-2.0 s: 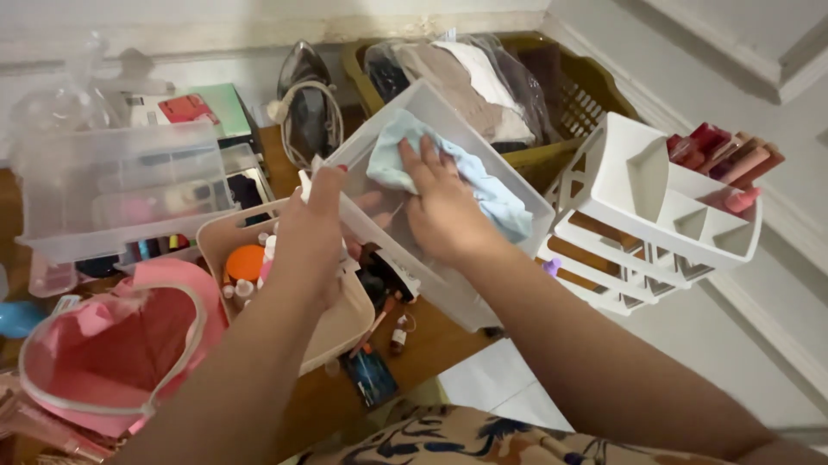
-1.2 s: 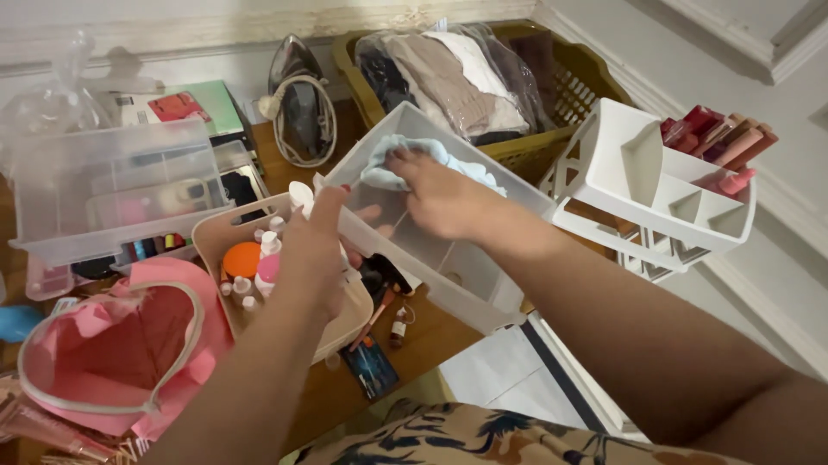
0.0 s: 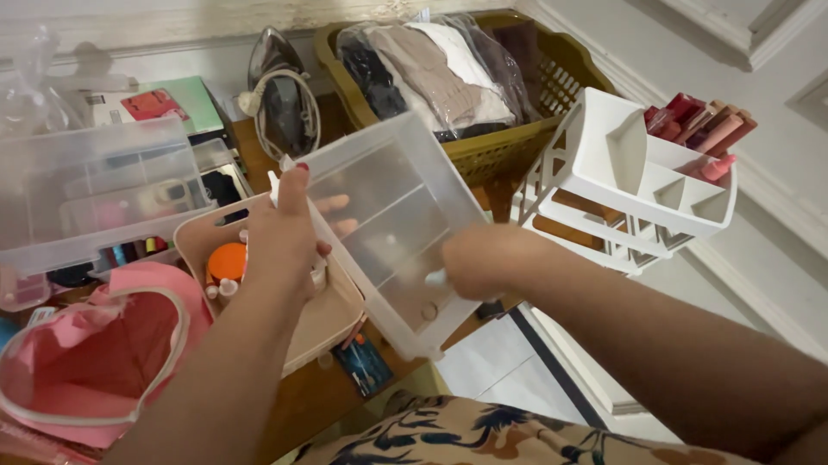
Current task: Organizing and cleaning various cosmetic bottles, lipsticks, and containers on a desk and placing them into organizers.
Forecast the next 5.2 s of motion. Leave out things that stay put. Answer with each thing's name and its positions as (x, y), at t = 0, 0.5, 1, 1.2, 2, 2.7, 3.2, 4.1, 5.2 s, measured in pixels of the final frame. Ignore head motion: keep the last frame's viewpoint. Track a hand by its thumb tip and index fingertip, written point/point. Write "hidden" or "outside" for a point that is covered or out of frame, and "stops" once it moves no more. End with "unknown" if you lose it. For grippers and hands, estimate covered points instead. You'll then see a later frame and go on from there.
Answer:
clear plastic drawer: (391, 235) (381, 214) (370, 203) (365, 198) (371, 185) (414, 229) (421, 238) (427, 224) (352, 151)
light blue cloth: (437, 276) (472, 190) (466, 105) (448, 174) (359, 223) (412, 191) (413, 174) (417, 178) (510, 136)
small white and blue tube: (274, 187) (259, 179) hidden hidden hidden hidden (306, 191) (319, 188) hidden
left hand: (298, 169)/(311, 186) (280, 161)/(306, 172) (254, 155)/(287, 173) (250, 152)/(280, 166) (243, 147)/(278, 159) (314, 170)/(330, 184) (333, 173)/(340, 187) (343, 172)/(348, 185) (236, 159)/(250, 150)
right hand: (465, 279)/(469, 281) (471, 170)/(456, 172) (495, 71)/(460, 47) (456, 134)/(436, 122) (379, 266)/(348, 237) (406, 155)/(396, 137) (414, 156)/(415, 117) (429, 191)/(412, 158) (534, 131)/(515, 113)

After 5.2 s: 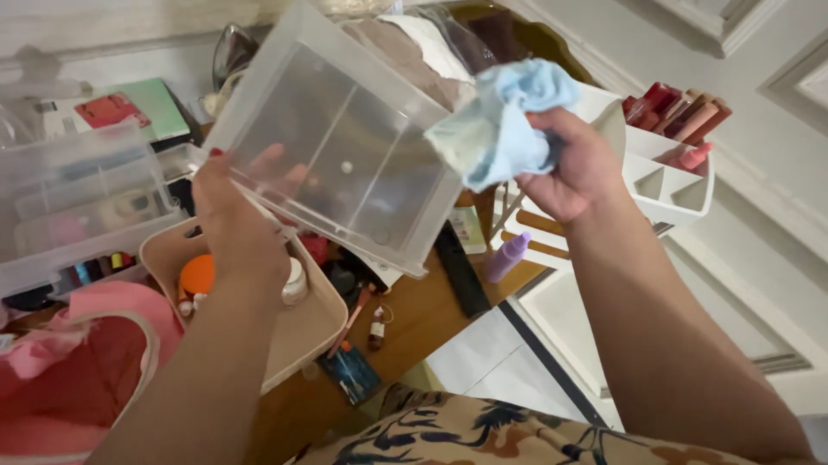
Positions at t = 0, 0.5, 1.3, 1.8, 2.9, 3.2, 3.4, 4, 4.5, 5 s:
clear plastic drawer: (340, 145) (289, 142) (342, 165) (348, 163) (359, 179) (356, 171) (352, 157) (392, 171) (268, 148) (340, 155)
light blue cloth: (505, 123) (482, 222) (431, 293) (429, 274) (442, 289) (437, 242) (451, 165) (408, 197) (510, 151) (414, 267)
small white and blue tube: hidden hidden (213, 173) (221, 180) (241, 165) (236, 171) (229, 172) (265, 184) (135, 205) (207, 197)
left hand: (217, 158)/(232, 148) (151, 177)/(168, 159) (226, 153)/(232, 154) (232, 154)/(237, 160) (254, 137)/(267, 151) (249, 145)/(259, 155) (241, 146)/(256, 150) (276, 157)/(280, 169) (145, 163)/(168, 165) (210, 170)/(239, 174)
right hand: (530, 117)/(508, 98) (502, 213)/(499, 192) (383, 255)/(380, 257) (408, 254)/(397, 247) (425, 302)/(395, 264) (419, 249)/(398, 217) (432, 152)/(429, 132) (408, 169)/(406, 145) (517, 118)/(522, 105) (449, 212)/(444, 207)

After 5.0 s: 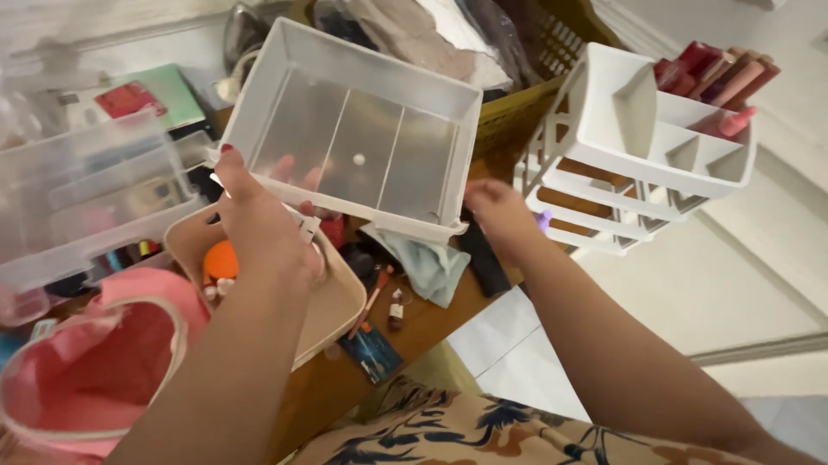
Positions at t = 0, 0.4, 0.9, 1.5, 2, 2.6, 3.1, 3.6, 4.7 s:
clear plastic drawer: (353, 136) (535, 159) (634, 251) (643, 247) (651, 245) (655, 243) (656, 240) (651, 222) (729, 215)
small white and blue tube: (219, 182) (388, 184) (516, 230) (543, 229) (547, 227) (554, 220) (561, 214) (555, 196) (622, 195)
left hand: (220, 154)/(250, 158) (408, 167)/(404, 170) (551, 235)/(538, 222) (573, 248)/(562, 232) (575, 243)/(570, 227) (583, 234)/(574, 214) (579, 225)/(570, 203) (595, 210)/(564, 180) (615, 172)/(616, 165)
right hand: (466, 194)/(460, 189) (623, 213)/(624, 169) (721, 294)/(701, 259) (713, 275)/(687, 246) (718, 283)/(696, 247) (719, 263)/(693, 232) (724, 260)/(699, 232) (710, 230)/(688, 229) (647, 219)/(653, 205)

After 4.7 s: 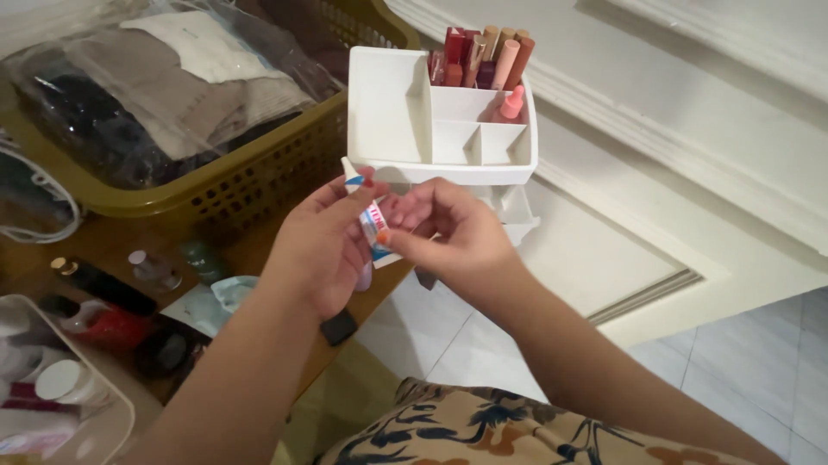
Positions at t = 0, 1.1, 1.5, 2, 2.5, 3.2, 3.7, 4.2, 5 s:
clear plastic drawer: (472, 213) (430, 227) (432, 228) (435, 227) stops
small white and blue tube: (370, 214) (383, 202) (384, 203) (379, 200) hidden hidden hidden (366, 212) (366, 212)
left hand: (360, 189)/(369, 177) (376, 250)/(375, 221) (373, 253)/(372, 226) (373, 256)/(370, 220) (355, 262)/(352, 223) (115, 367)/(115, 339) outside outside outside
right hand: (391, 239)/(399, 219) (400, 214)/(387, 209) (403, 218)/(396, 210) (389, 210)/(388, 197) (387, 209)/(391, 208) (235, 315)/(244, 289) (133, 415)/(145, 401) outside/(83, 455) outside/(81, 457)

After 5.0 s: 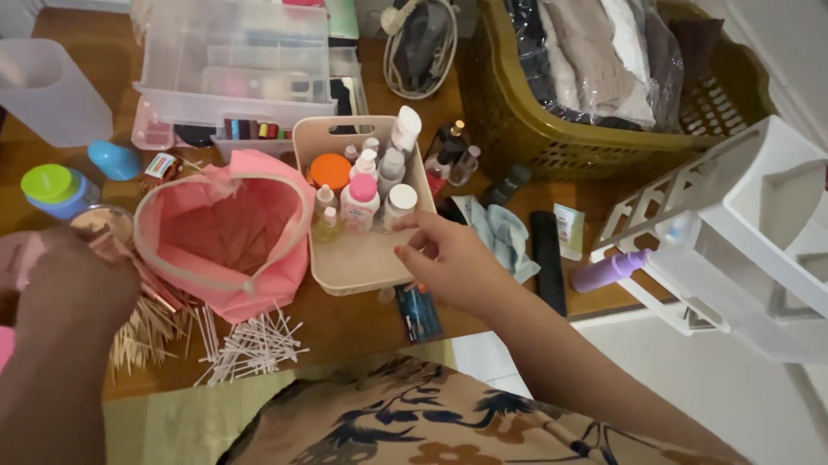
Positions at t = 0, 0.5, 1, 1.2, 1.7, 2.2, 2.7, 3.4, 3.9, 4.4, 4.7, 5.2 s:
clear plastic drawer: (731, 278) (731, 278) (731, 278) (731, 278) (731, 278) (731, 278) (731, 278) (731, 278) (731, 278) (731, 278) (731, 278) (721, 301)
small orange tube: hidden hidden hidden hidden hidden hidden hidden hidden (537, 131) (686, 217) (765, 264) (827, 301)
left hand: (115, 235)/(71, 244) (131, 234)/(70, 243) (171, 166)/(148, 139) (99, 182)/(78, 160) (304, 172)/(305, 158) (315, 204)/(306, 165) (304, 196)/(313, 145) (270, 115)/(269, 108) (468, 134)/(479, 119) (620, 191)/(627, 186) (662, 266)/(658, 260) (663, 288)/(693, 261)
right hand: (399, 254)/(395, 232) (414, 243)/(412, 226) (478, 256)/(513, 218) (481, 253)/(514, 224) (480, 248)/(510, 223) (485, 240)/(510, 217) (480, 240)/(507, 215) (494, 233)/(510, 218) (562, 140)/(540, 123) (665, 233)/(640, 218) (726, 270)/(712, 268) (769, 297)/(757, 294)

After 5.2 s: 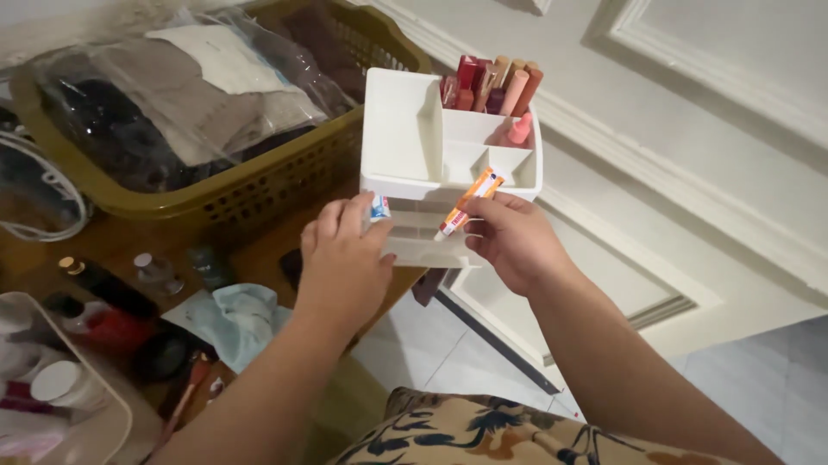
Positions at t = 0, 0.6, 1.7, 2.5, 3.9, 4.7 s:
clear plastic drawer: (440, 235) (448, 252) (455, 251) (437, 239) (446, 231) (471, 212)
small orange tube: (468, 204) (424, 241) (386, 226) (377, 213) stops
left hand: (390, 259)/(391, 222) (384, 289)/(380, 274) (390, 296)/(386, 273) (374, 264)/(363, 244) (373, 272)/(361, 229) (102, 319)/(56, 275)
right hand: (474, 203)/(466, 205) (430, 240)/(442, 238) (385, 243)/(387, 221) (422, 268)/(421, 257) (423, 239)/(423, 224) (250, 366)/(269, 302)

